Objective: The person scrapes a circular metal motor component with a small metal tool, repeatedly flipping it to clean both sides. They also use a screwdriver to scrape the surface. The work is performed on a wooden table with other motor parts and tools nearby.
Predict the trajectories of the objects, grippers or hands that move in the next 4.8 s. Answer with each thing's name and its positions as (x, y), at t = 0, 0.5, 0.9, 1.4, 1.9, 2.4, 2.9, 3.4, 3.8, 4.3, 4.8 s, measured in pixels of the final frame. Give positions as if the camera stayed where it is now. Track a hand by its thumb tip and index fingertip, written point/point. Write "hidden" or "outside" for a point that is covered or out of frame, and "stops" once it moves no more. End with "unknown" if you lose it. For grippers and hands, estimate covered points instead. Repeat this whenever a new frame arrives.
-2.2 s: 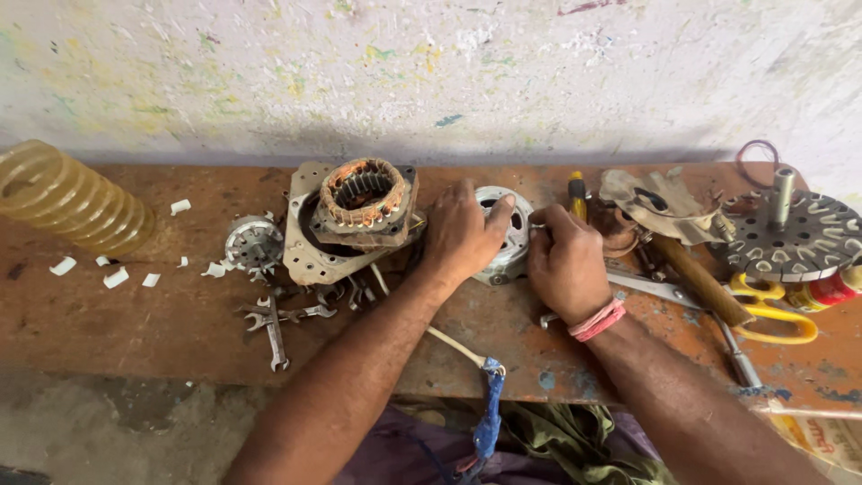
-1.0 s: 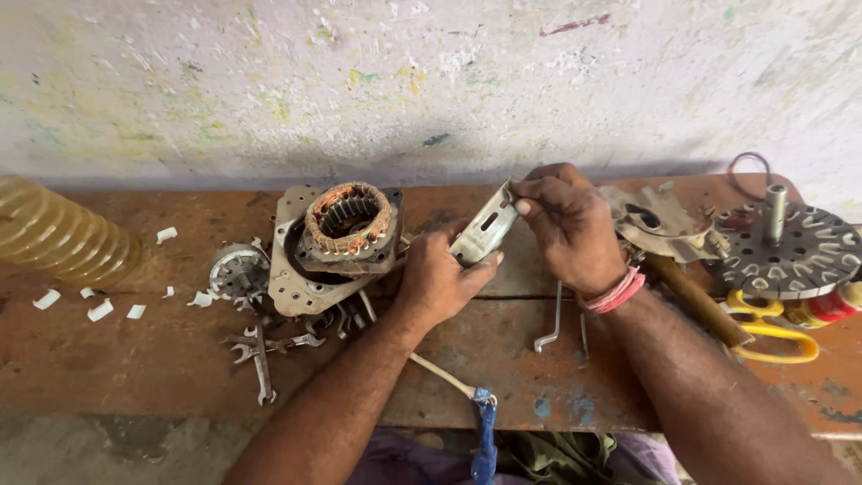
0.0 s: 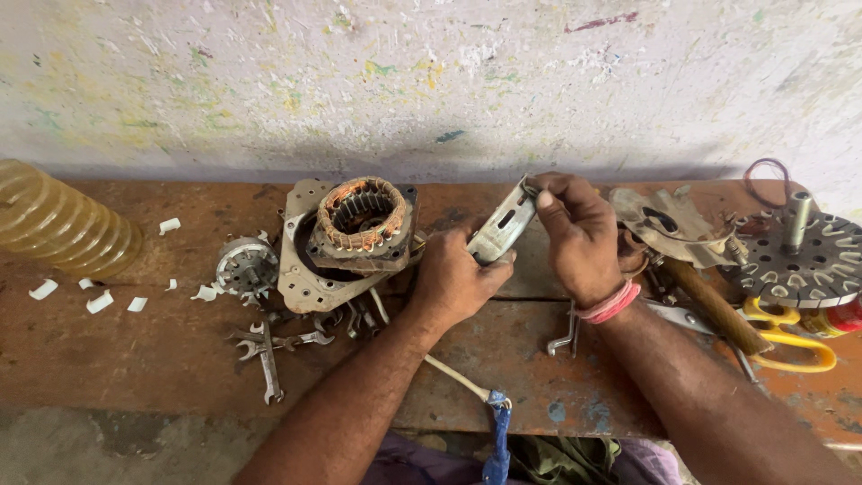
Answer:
small dark scraping piece: (532, 190) (538, 186) (539, 181) (539, 174) (537, 178) (534, 190) hidden hidden hidden hidden hidden
right hand: (544, 191)/(536, 185) (531, 191)/(530, 196) (520, 203)/(525, 202) (527, 178)/(531, 195) (531, 177)/(533, 190) (530, 194)/(535, 207) (512, 223)/(523, 223) (512, 237)/(524, 237) (524, 233)/(531, 226) (512, 226)/(522, 232) (505, 239)/(513, 236)

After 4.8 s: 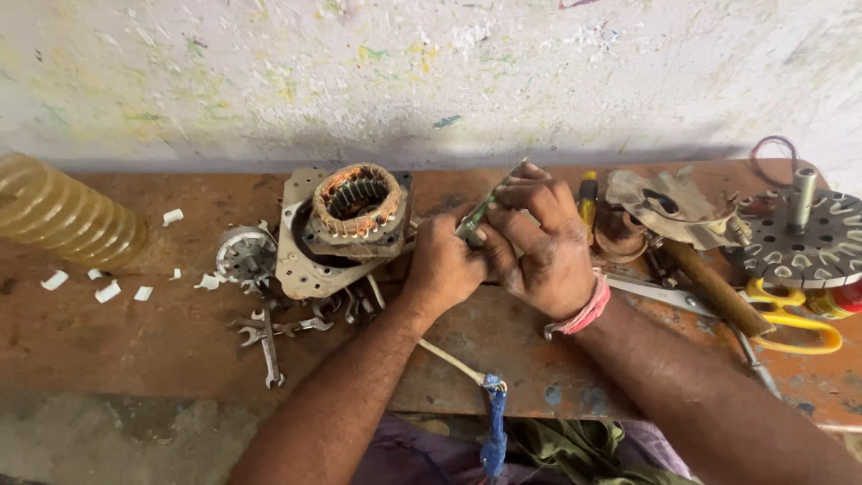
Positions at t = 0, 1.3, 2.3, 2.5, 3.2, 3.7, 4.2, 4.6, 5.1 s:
round silver motor end cover: (485, 209) (500, 210) (500, 217) (487, 199) (500, 213) (496, 217) (487, 220) (498, 216) (489, 216)
left hand: (492, 243)/(488, 221) (512, 240)/(497, 223) (512, 249)/(500, 225) stops
right hand: (494, 227)/(503, 224) (533, 190)/(528, 184) (525, 170)/(528, 182) (492, 222)/(500, 222) (528, 158)/(535, 179) (524, 172)/(530, 189) (509, 201)/(521, 207) (524, 176)/(530, 189) (517, 202)/(518, 209)

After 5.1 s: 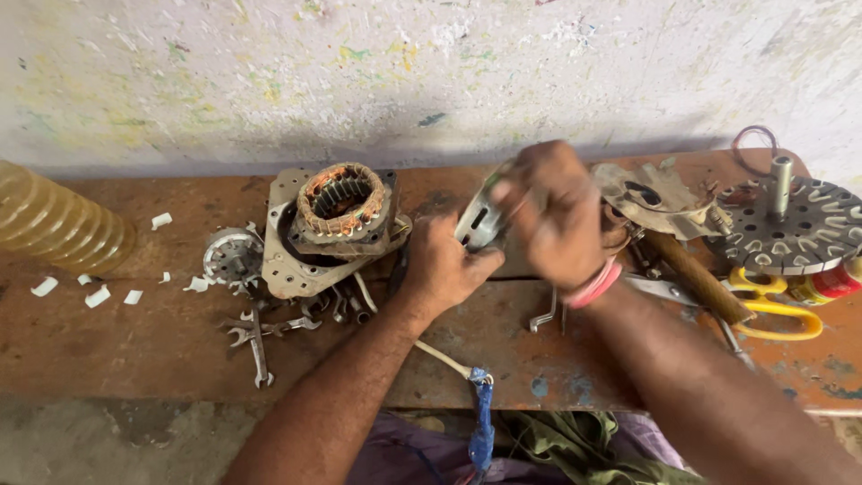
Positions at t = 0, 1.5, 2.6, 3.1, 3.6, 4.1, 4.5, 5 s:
round silver motor end cover: (482, 213) (473, 198) (494, 204) (489, 205) (491, 205) (486, 224) (493, 213) (489, 216)
small dark scraping piece: hidden hidden (519, 164) (516, 162) (523, 162) (501, 188) (514, 168) (510, 171)
right hand: (508, 198)/(509, 205) (484, 211)/(489, 205) (512, 159)/(517, 177) (515, 156)/(517, 175) (530, 153)/(525, 172) (507, 195)/(508, 193) (521, 173)/(520, 174) (517, 178)/(520, 188)

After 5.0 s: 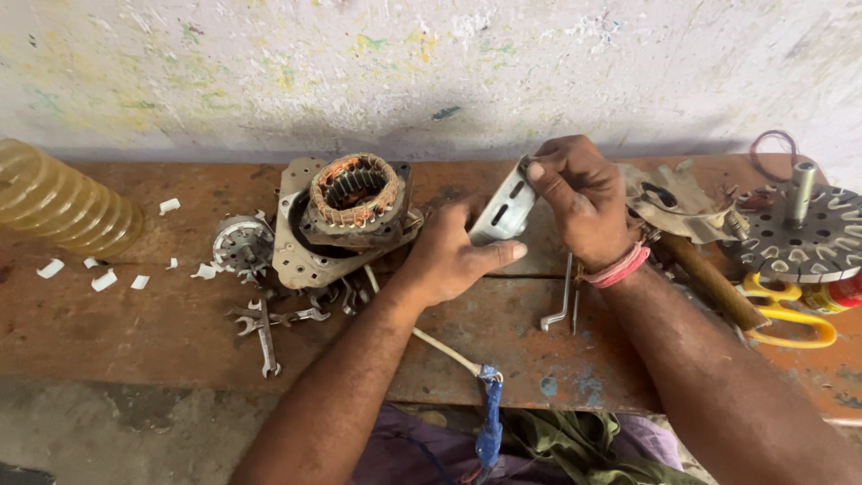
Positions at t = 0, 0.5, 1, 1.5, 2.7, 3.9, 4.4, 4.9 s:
round silver motor end cover: (505, 209) (502, 205) (507, 201) (497, 206) (492, 204) (490, 197) (488, 193) (484, 192)
left hand: (523, 249)/(513, 221) (518, 241)/(507, 223) (514, 240)/(507, 220) (510, 240)/(502, 217) (502, 242)/(494, 216) (499, 239)/(496, 214) (497, 239)/(495, 211) (501, 234)/(496, 207)
right hand: (535, 171)/(538, 181) (529, 158)/(528, 171) (527, 158)/(529, 171) (515, 171)/(520, 179) (512, 165)/(514, 179) (489, 211)/(499, 210) stops

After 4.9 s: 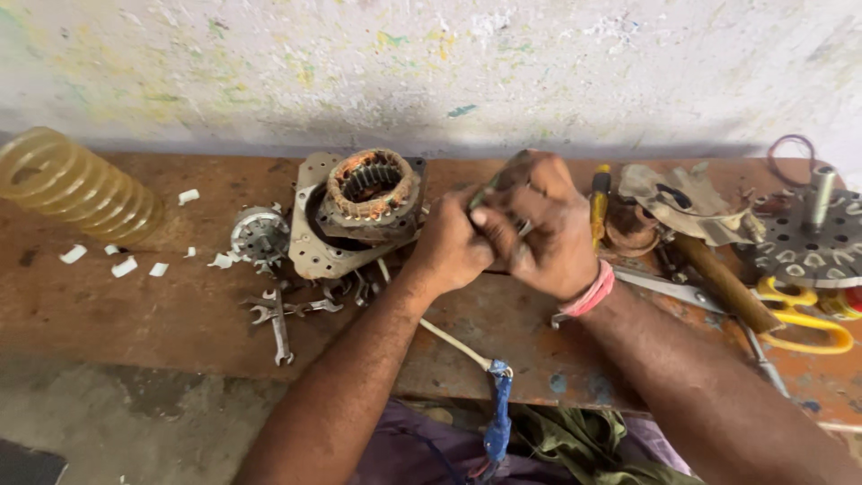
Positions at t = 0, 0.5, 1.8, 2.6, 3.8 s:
round silver motor end cover: (494, 190) (491, 188) (502, 198) (516, 201) (514, 197)
small dark scraping piece: hidden hidden (542, 147) (552, 157) (568, 154)
left hand: (511, 232)/(506, 205) (506, 236)/(506, 209) (507, 225)/(507, 200) (525, 242)/(526, 192) (529, 235)/(519, 207)
right hand: (495, 208)/(506, 209) (500, 200)/(510, 204) (551, 160)/(548, 166) (556, 167)/(554, 158) (570, 157)/(573, 155)

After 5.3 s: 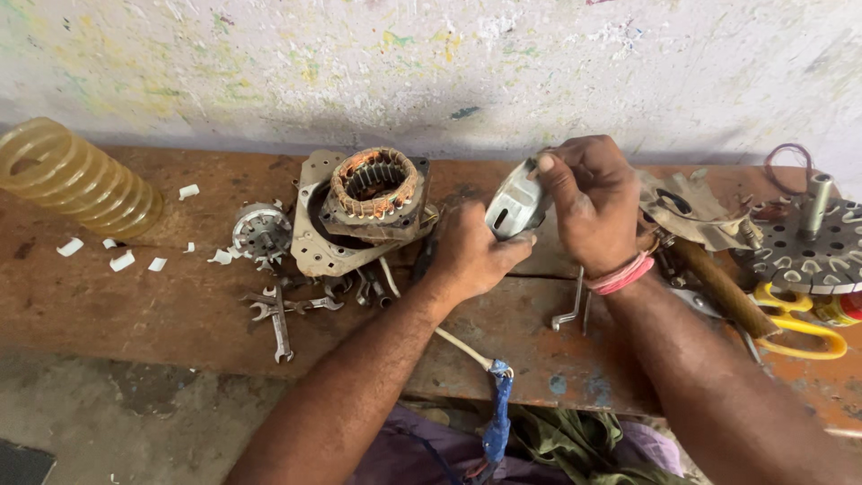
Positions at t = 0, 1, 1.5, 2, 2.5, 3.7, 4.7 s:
round silver motor end cover: (517, 201) (497, 190) (505, 197) (506, 190) (511, 191) (519, 201) (520, 191)
right hand: (534, 165)/(540, 172) (503, 204)/(509, 198) (504, 226)/(511, 221) (513, 223)/(514, 215) (519, 209)/(525, 197) (541, 167)/(545, 170) (524, 205)/(533, 208)

